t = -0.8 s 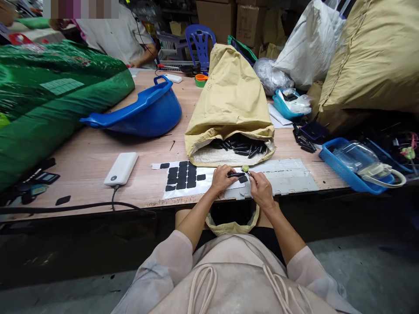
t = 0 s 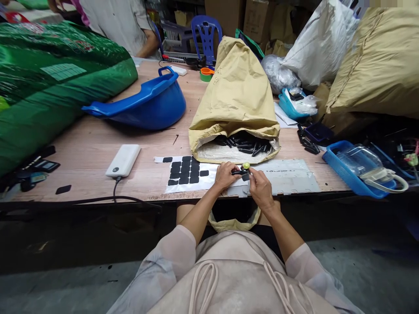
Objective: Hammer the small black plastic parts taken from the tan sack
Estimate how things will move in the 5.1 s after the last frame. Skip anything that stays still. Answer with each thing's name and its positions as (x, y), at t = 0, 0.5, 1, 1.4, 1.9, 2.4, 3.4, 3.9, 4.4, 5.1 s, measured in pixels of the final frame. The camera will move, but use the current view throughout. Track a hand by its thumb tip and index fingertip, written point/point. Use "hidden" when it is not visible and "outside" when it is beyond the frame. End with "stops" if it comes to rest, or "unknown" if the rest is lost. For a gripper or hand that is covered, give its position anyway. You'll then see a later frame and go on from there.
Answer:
small hammer with yellow-green tip: (259, 181) (253, 185) (273, 177) (271, 178) (271, 179) (270, 179) (271, 180) (271, 180) (262, 183) (262, 181)
small black plastic part: (238, 173) (237, 173) (241, 174) (240, 174) (230, 211) hidden hidden hidden hidden hidden
left hand: (240, 175)/(239, 171) (240, 175)/(239, 171) (239, 177)/(239, 169) (238, 176)/(239, 173) (230, 216)/(231, 213) (243, 156)/(243, 151) (245, 176)/(245, 174) (240, 176)/(240, 173) stops
right hand: (252, 175)/(247, 167) (245, 177)/(239, 170) (266, 169)/(262, 163) (263, 171)/(261, 165) (262, 171)/(261, 166) (262, 171)/(260, 166) (262, 172)/(260, 166) (264, 171)/(260, 165) (254, 176)/(249, 168) (255, 173)/(250, 166)

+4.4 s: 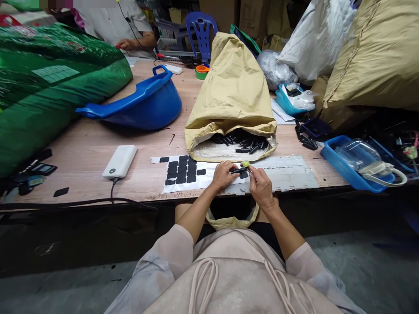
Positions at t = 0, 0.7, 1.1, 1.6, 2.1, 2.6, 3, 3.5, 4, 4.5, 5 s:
small hammer with yellow-green tip: (259, 181) (259, 179) (270, 176) (269, 178) (269, 178) (269, 178) (268, 178) (269, 178) (262, 181) (258, 182) (259, 183)
small black plastic part: (238, 171) (239, 171) (239, 171) (240, 170) (249, 206) hidden hidden hidden hidden hidden hidden
left hand: (237, 174)/(237, 170) (236, 176)/(238, 171) (237, 176)/(238, 171) (235, 167)/(235, 173) (244, 205)/(245, 203) (246, 178)/(246, 177) (242, 152)/(242, 151) (236, 176)/(235, 174) stops
right hand: (251, 174)/(246, 166) (251, 170)/(247, 163) (263, 169)/(259, 164) (261, 170)/(259, 164) (261, 170)/(259, 164) (260, 170)/(259, 165) (260, 171)/(258, 165) (260, 171)/(260, 167) (255, 174)/(250, 168) (251, 175)/(246, 169) (251, 177)/(246, 171)

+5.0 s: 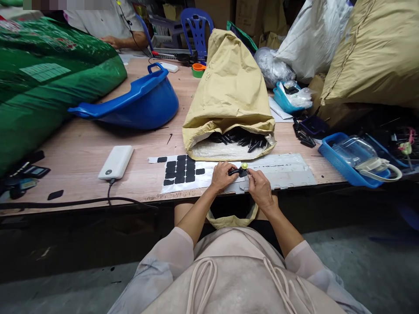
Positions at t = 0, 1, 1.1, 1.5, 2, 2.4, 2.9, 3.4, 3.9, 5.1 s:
small hammer with yellow-green tip: (258, 181) (257, 179) (255, 181) (261, 176) (269, 177) stops
left hand: (236, 174)/(236, 170) (236, 174)/(237, 170) (237, 174)/(236, 171) (236, 175)/(237, 170) (235, 173)/(237, 170) (234, 172)/(236, 170) (234, 171)/(236, 170) (234, 172)/(236, 170) (231, 210)/(233, 209) (241, 164)/(239, 162)
right hand: (251, 175)/(246, 169) (248, 172)/(243, 164) (245, 174)/(240, 167) (253, 169)/(249, 162) (262, 170)/(259, 163) stops

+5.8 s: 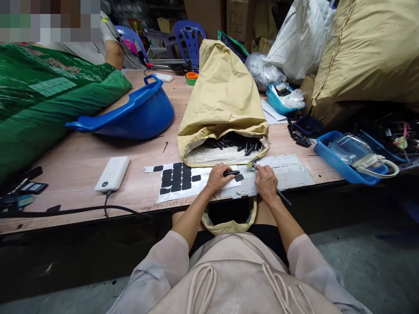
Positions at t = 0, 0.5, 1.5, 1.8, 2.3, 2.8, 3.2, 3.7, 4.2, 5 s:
small hammer with yellow-green tip: (266, 180) (257, 181) (262, 176) (265, 176) (265, 176) (264, 176) (264, 176) (264, 176) (265, 177) (253, 180)
small black plastic part: hidden hidden hidden hidden hidden hidden hidden (234, 148) (234, 174) (232, 173)
left hand: (233, 175)/(232, 173) (232, 174)/(233, 172) (232, 176)/(233, 172) (230, 176)/(231, 172) (231, 179)/(232, 177) (225, 219)/(226, 214) (246, 156)/(245, 157) (238, 150)/(238, 149) (233, 177)/(232, 172) (232, 176)/(232, 173)
right hand: (258, 172)/(255, 165) (248, 174)/(244, 169) (255, 168)/(251, 161) (256, 169)/(254, 164) (255, 170)/(254, 166) (255, 170)/(254, 166) (254, 170)/(254, 167) (254, 170)/(254, 167) (256, 170)/(257, 166) (245, 176)/(241, 169)

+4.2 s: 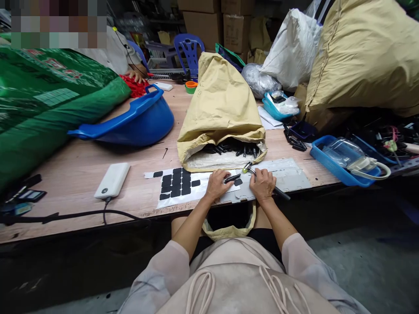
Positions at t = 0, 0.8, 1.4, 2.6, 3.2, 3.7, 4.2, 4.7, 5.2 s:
small hammer with yellow-green tip: (263, 181) (252, 184) (248, 189) (259, 176) (258, 178) (258, 177) (258, 177) (252, 182) (261, 182)
small black plastic part: hidden hidden hidden hidden hidden (221, 160) (230, 177) stops
left hand: (231, 181)/(231, 177) (231, 180)/(230, 178) (231, 180)/(230, 178) (232, 220)/(234, 216) (209, 152)/(210, 149) (219, 162)/(219, 160) (230, 179)/(230, 176) stops
right hand: (254, 174)/(255, 170) (243, 180)/(239, 173) (239, 181)/(234, 176) (249, 172)/(249, 168) (249, 172)/(249, 168) (249, 172)/(249, 168) (251, 169)/(248, 164) (244, 176)/(239, 170) (254, 174)/(251, 168)

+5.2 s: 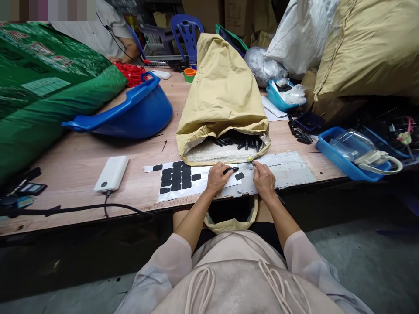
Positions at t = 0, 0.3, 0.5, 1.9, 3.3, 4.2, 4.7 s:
small black plastic part: (230, 170) (231, 171) (230, 170) (230, 171) (231, 171) (242, 209) hidden
left hand: (231, 170)/(232, 168) (230, 170)/(232, 168) (229, 171)/(232, 166) (230, 174)/(231, 170) (229, 176)/(231, 165) (238, 212)/(241, 209) (238, 169)/(239, 170)

